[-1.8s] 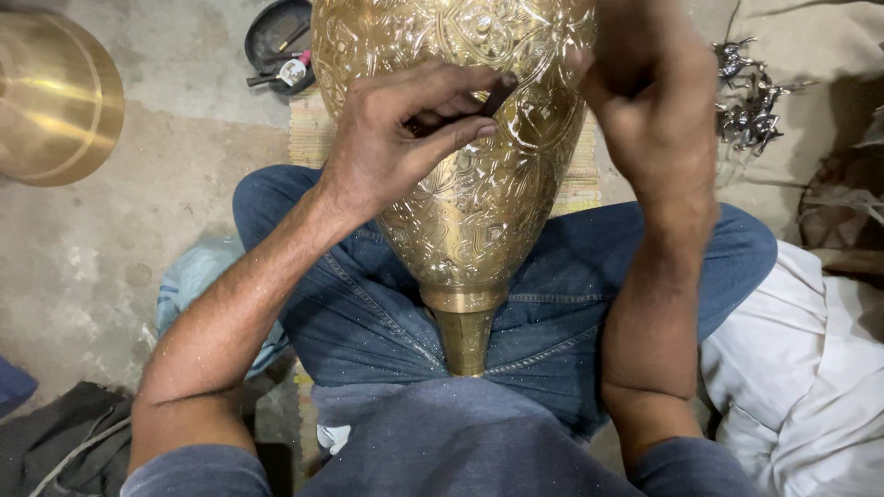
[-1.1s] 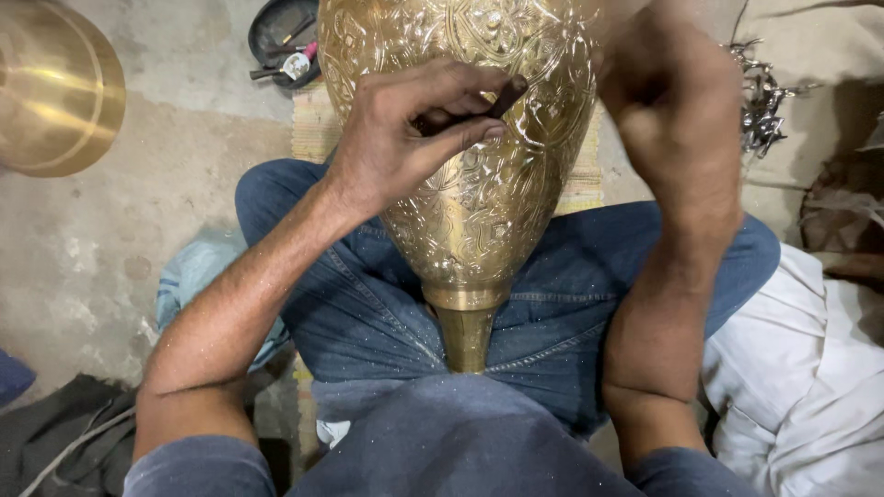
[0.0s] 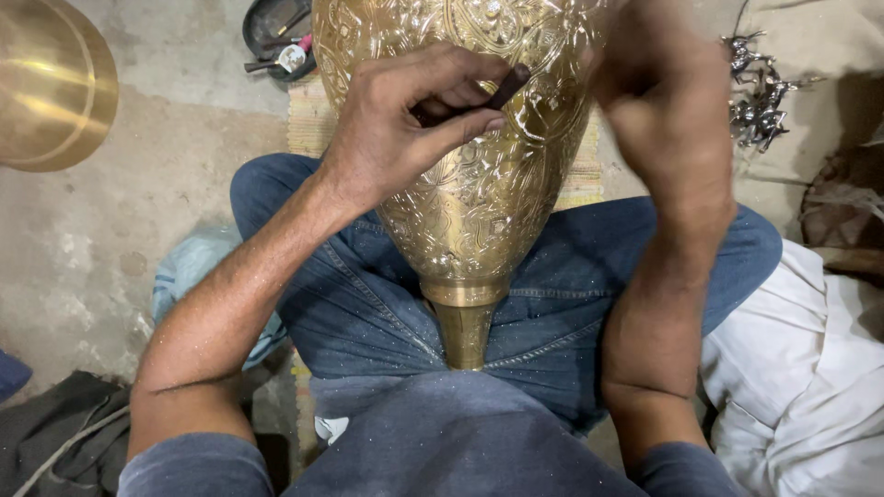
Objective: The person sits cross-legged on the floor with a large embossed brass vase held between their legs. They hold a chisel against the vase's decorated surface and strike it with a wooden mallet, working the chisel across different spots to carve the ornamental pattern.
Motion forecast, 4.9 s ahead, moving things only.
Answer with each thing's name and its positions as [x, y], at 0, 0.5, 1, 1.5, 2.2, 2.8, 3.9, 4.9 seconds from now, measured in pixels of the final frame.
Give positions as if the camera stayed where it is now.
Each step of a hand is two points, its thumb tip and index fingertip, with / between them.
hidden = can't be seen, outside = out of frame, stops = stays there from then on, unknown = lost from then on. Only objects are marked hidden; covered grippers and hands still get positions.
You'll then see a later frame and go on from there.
dark metal chisel: [507, 88] [510, 83] [511, 87] [507, 79] [508, 82] [512, 73] [509, 71] [484, 92]
wooden mallet: [635, 34] [634, 24] [664, 42] [685, 39] [695, 36] [702, 38] [703, 37] [599, 34]
left hand: [489, 126]/[489, 88] [494, 120]/[501, 74] [494, 121]/[502, 71] [498, 117]/[502, 60] [495, 116]/[504, 63] [502, 109]/[508, 55] [498, 108]/[500, 52] [473, 116]/[473, 69]
right hand: [607, 64]/[634, 48] [615, 48]/[650, 32] [638, 80]/[648, 69] [631, 67]/[665, 40] [633, 58]/[654, 40] [639, 72]/[664, 62] [657, 58]/[684, 40] [616, 65]/[648, 47]

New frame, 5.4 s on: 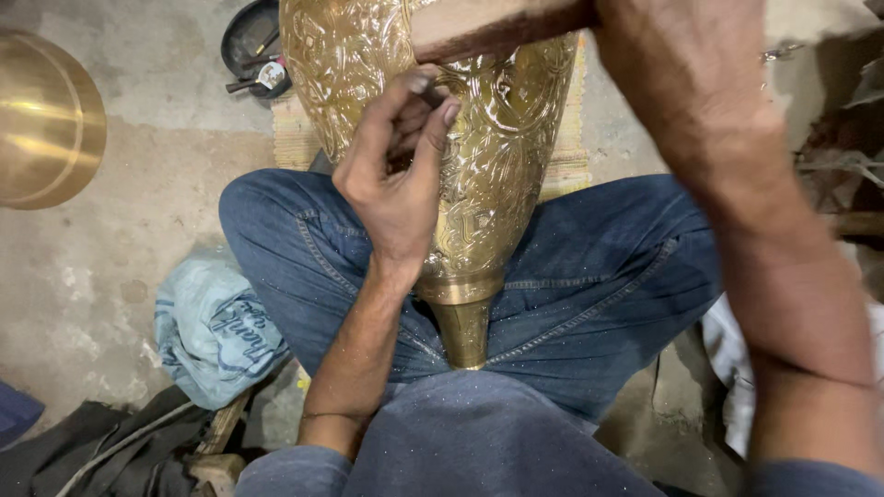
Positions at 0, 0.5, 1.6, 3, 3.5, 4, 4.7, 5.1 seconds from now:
dark metal chisel: [434, 95] [441, 100] hidden [439, 90] [440, 88] [448, 95] [452, 77] [454, 67]
wooden mallet: [512, 29] [460, 38] [493, 46] hidden hidden [507, 35] [517, 50] [536, 9]
left hand: [443, 110]/[413, 76] [454, 114]/[426, 99] [452, 114]/[423, 96] [454, 111]/[418, 79] [458, 115]/[423, 82] [459, 112]/[434, 82] [460, 113]/[449, 97] [465, 88]/[444, 52]

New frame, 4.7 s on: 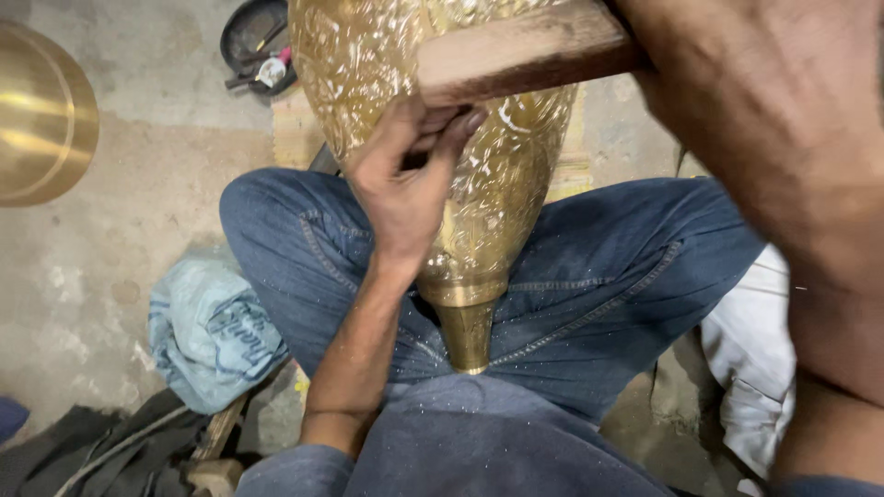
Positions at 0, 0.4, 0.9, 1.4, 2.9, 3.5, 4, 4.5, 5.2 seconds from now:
dark metal chisel: [461, 79] [463, 68] [505, 72] [497, 77] [503, 78] [451, 44] [510, 24] [510, 40] [506, 34]
wooden mallet: [528, 52] [543, 13] [645, 1] [701, 17] [546, 30] outside outside outside outside
left hand: [468, 114]/[457, 99] [474, 90]/[454, 53] [494, 99]/[499, 58] [490, 104]/[494, 55] [496, 109]/[499, 64] [463, 67]/[443, 30] [504, 65]/[500, 10] [502, 81]/[502, 20] [502, 74]/[491, 42]
right hand: [643, 39]/[663, 17] [625, 40]/outside [635, 26]/outside [651, 15]/[677, 7] [591, 59]/[616, 28] [632, 17]/outside outside outside outside

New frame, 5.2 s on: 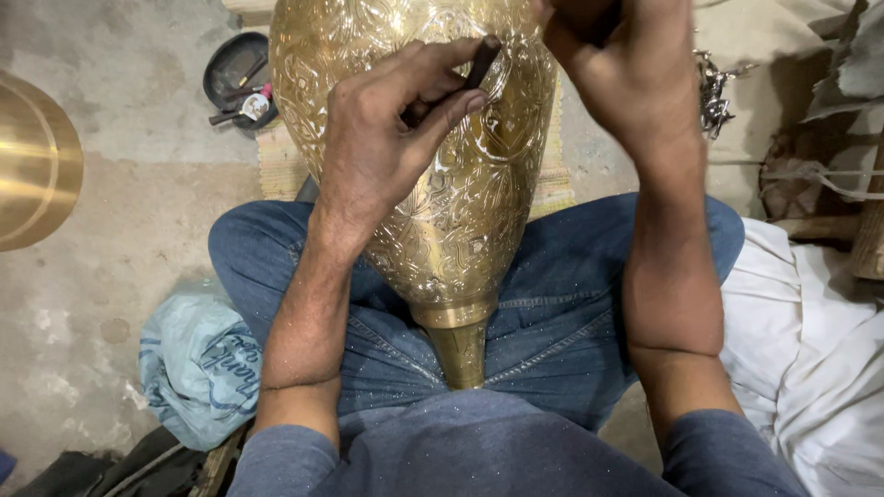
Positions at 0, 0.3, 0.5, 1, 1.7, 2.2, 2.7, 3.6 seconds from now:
wooden mallet: [586, 17] [581, 23] [577, 23] [539, 24] [496, 25] [516, 22] [567, 24] [559, 26]
left hand: [478, 102]/[465, 72] [478, 99]/[469, 60] [477, 101]/[468, 55] [479, 96]/[471, 54] [477, 100]/[464, 67] [477, 93]/[468, 52] stops

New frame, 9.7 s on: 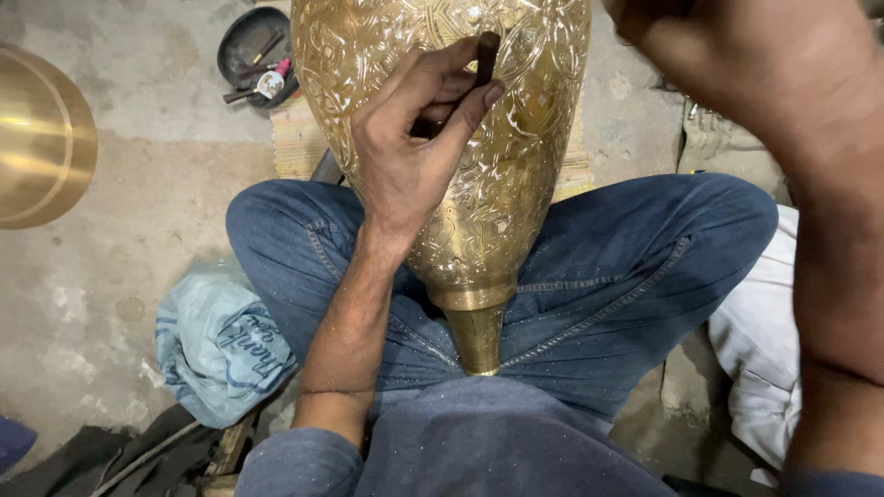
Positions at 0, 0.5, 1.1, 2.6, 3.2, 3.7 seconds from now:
dark metal chisel: [485, 62] [240, 28] [471, 90] [481, 56] [447, 120] [455, 119]
wooden mallet: [638, 14] [604, 8] [567, 2] outside outside [449, 34]
left hand: [489, 95]/[471, 59] [255, 30]/[222, 0] [472, 109]/[463, 68] [477, 85]/[462, 49] [468, 136]/[440, 104] [466, 138]/[445, 113]
right hand: [634, 34]/[660, 3] [667, 4]/outside [626, 11]/outside [603, 16]/outside [602, 9]/outside [596, 23]/outside

